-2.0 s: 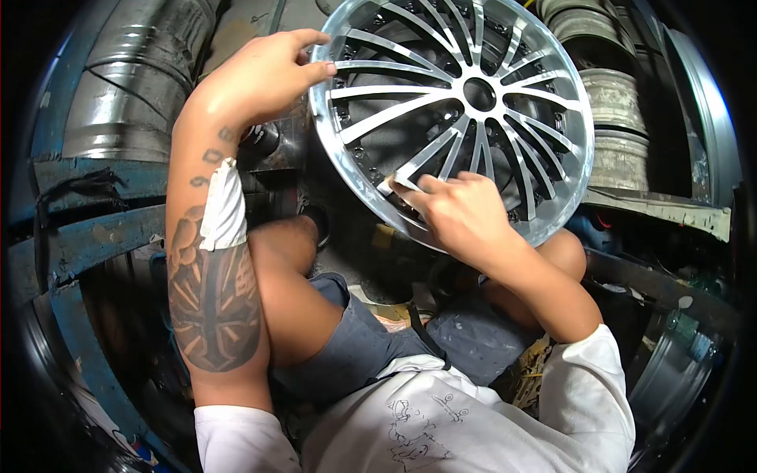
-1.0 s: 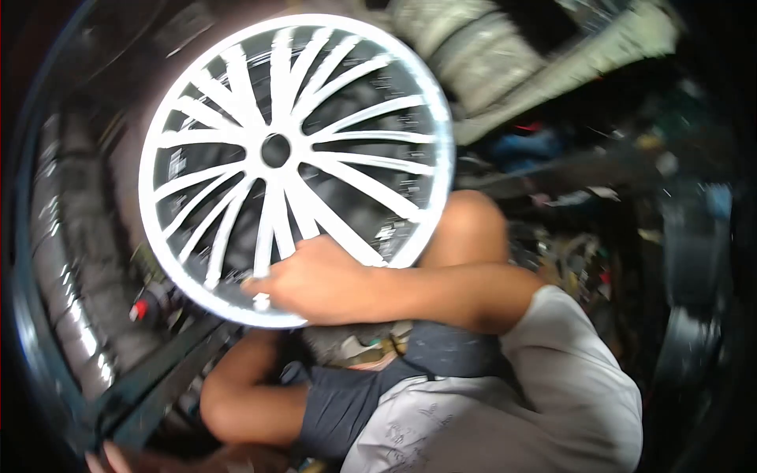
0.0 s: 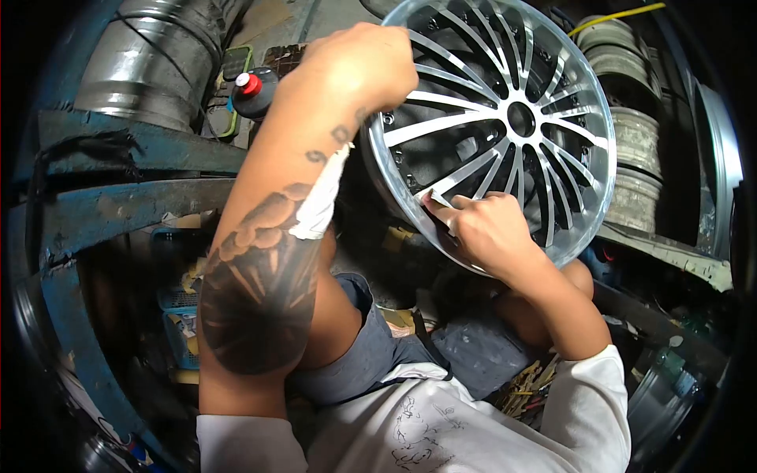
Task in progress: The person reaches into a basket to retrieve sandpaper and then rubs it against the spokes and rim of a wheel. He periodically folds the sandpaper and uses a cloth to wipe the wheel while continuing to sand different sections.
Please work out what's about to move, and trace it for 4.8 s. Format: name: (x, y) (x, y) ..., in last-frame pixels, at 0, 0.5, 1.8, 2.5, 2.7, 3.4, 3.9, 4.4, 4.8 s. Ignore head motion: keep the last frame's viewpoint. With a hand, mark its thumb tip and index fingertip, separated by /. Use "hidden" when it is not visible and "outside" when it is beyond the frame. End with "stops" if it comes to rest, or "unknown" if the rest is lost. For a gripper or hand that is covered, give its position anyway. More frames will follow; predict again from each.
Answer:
small folded yellow-grey sandpaper: (436, 200) (446, 196) (495, 158) (516, 176) (514, 168) (433, 196) (429, 197) (437, 184) (448, 194)
left hand: (405, 70)/(389, 44) (416, 85)/(424, 65) unknown
right hand: (450, 220)/(428, 198) (464, 226)/(434, 200) (501, 188)/(488, 166) (505, 190)/(508, 167) (506, 186)/(505, 178) (451, 219)/(436, 201) (445, 217)/(428, 195) (458, 214)/(434, 186) (466, 218)/(444, 194)

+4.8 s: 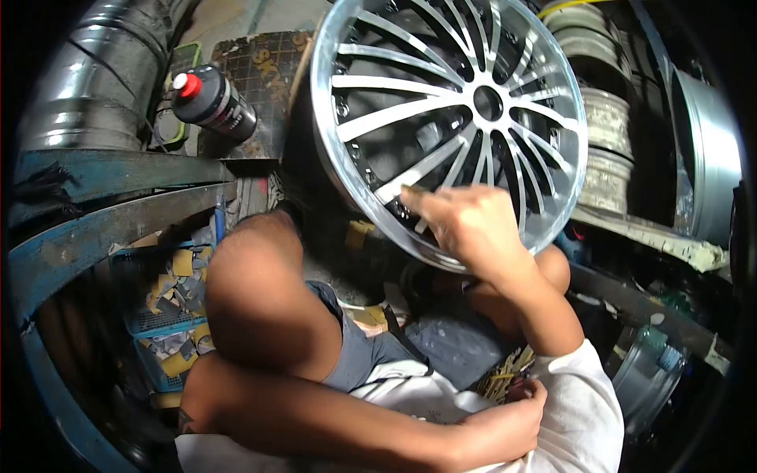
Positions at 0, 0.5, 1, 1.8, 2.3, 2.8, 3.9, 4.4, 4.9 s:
small folded yellow-grey sandpaper: (413, 190) (423, 168) (391, 189) (392, 189) (406, 187) (427, 194) (447, 193) (405, 187) (403, 193)
left hand: (475, 428)/(478, 407) (500, 428)/(502, 405) (512, 430)/(514, 408) (493, 438)/(492, 419) (508, 432)/(505, 416) (495, 426)/(489, 413) (515, 413)/(503, 405) (524, 443)/(511, 434) (535, 437)/(532, 419)
right hand: (434, 215)/(409, 191) (433, 203)/(417, 183) (415, 218)/(391, 199) (417, 216)/(391, 198) (429, 220)/(408, 197) (439, 218)/(426, 204) (434, 204)/(444, 191) (425, 216)/(401, 189) (418, 221)/(393, 199)

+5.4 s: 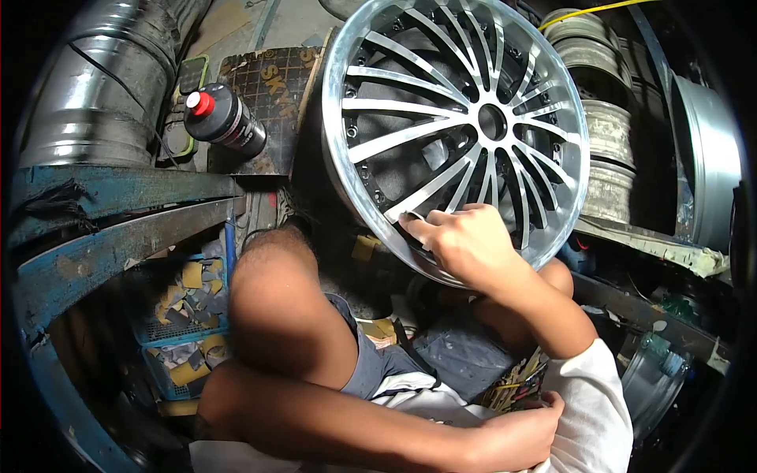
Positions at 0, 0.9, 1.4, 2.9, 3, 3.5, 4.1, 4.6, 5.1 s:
small folded yellow-grey sandpaper: (412, 218) (414, 225) (464, 187) (407, 219) (399, 214) (396, 213) (396, 213) (427, 180) (471, 190)
left hand: (544, 456)/(550, 433) (530, 446)/(534, 419) (529, 427)/(531, 405) (526, 420)/(521, 405) (528, 423)/(523, 408) (526, 431)/(520, 416) (534, 428)/(525, 415) (528, 427)/(517, 412) (533, 427)/(524, 410)
right hand: (429, 240)/(408, 219) (433, 243)/(409, 227) (463, 221)/(451, 189) (427, 236)/(405, 218) (426, 235)/(402, 216) (428, 238)/(400, 224) (425, 234)/(399, 219) (430, 208)/(424, 192) (461, 205)/(477, 203)

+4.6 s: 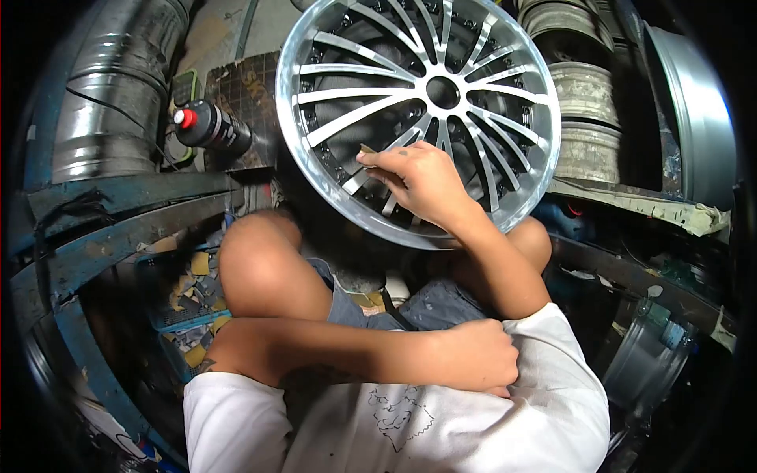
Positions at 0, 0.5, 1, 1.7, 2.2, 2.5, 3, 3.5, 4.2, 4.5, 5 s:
small folded yellow-grey sandpaper: (368, 153) (404, 155) (380, 182) (365, 180) (373, 176) (372, 169) (373, 160) (405, 144) (383, 157) (403, 286) hidden
left hand: (495, 391)/(483, 374) (503, 392)/(493, 373) (484, 381)/(478, 374) (484, 386)/(480, 375) (486, 396)/(480, 385) (486, 399)/(482, 388) (489, 410)/(485, 395) (483, 392)/(481, 378) (483, 390)/(478, 376) (470, 400)/(464, 387) (458, 384)/(453, 373)
right hand: (373, 176)/(366, 163) (396, 169)/(412, 166) (381, 209)/(372, 190) (365, 193)/(358, 184) (383, 200)/(368, 185) (384, 197)/(366, 181) (386, 187)/(365, 172) (395, 164)/(397, 146) (379, 173)/(390, 166) (410, 296)/(404, 283) (374, 252)/(374, 237)

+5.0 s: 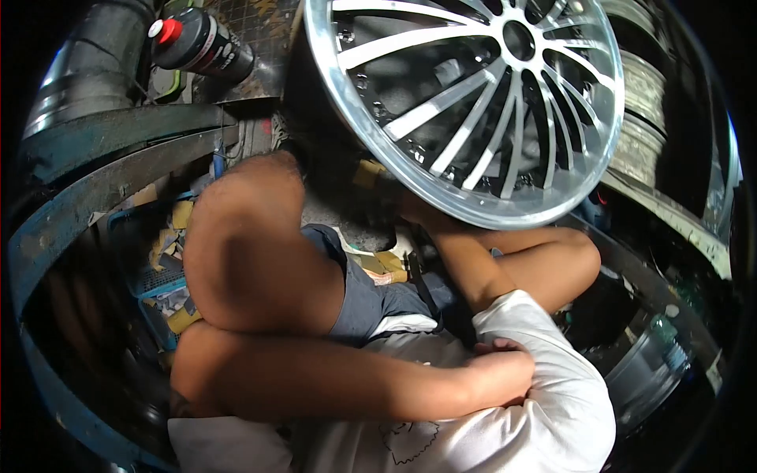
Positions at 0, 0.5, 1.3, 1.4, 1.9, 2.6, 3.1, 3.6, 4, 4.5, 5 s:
grey sandpaper square with yellow back: hidden (383, 218) (652, 160) (665, 172) (658, 167) (655, 161) (643, 147) (657, 194) (561, 153) (436, 128) (405, 134)
left hand: (493, 388)/(488, 373) (485, 382)/(480, 368) (647, 173)/(657, 109) (666, 180)/(669, 125) (654, 178)/(659, 120) (656, 169)/(654, 151) (651, 149)/(650, 108) (660, 203)/(675, 177) (707, 191)/(719, 182) (561, 358)/(563, 345) (582, 369)/(579, 355)
right hand: (389, 207)/(390, 190) (395, 203)/(385, 186) (640, 189)/(672, 127) (662, 202)/(682, 138) (665, 177)/(676, 142) (654, 177)/(651, 159) (632, 159)/(629, 143) (643, 225)/(622, 169) (549, 156)/(546, 121) (439, 162)/(452, 147) (436, 158)/(404, 129)

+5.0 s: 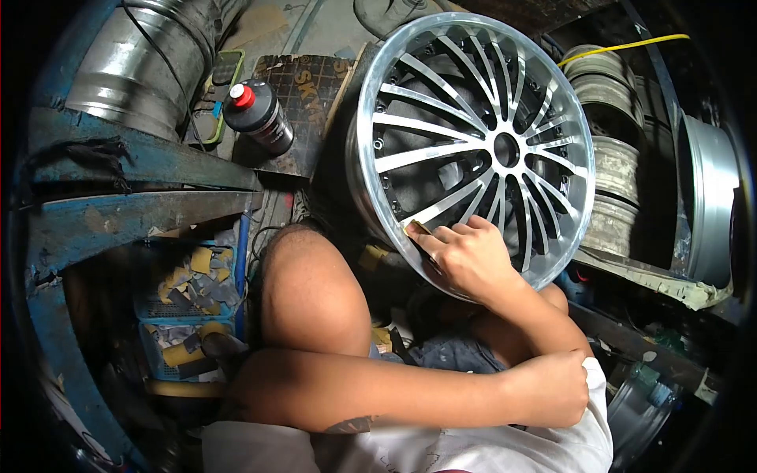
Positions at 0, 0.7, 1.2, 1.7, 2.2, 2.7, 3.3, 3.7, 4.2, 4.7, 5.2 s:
grey sandpaper square with yellow back: (415, 228) (419, 224) (417, 226) (426, 230) (421, 232) (428, 224) (421, 227) (416, 224) (433, 223) (422, 228) (418, 224)
left hand: (556, 406)/(552, 396) (566, 405)/(561, 397) (567, 410)/(562, 401) (572, 410)/(570, 399) (577, 409)/(576, 398) (587, 403)/(583, 394) (594, 392)/(588, 380) (592, 390)/(585, 379) (580, 404)/(573, 392) (583, 401)/(579, 389) (565, 392)/(565, 379)

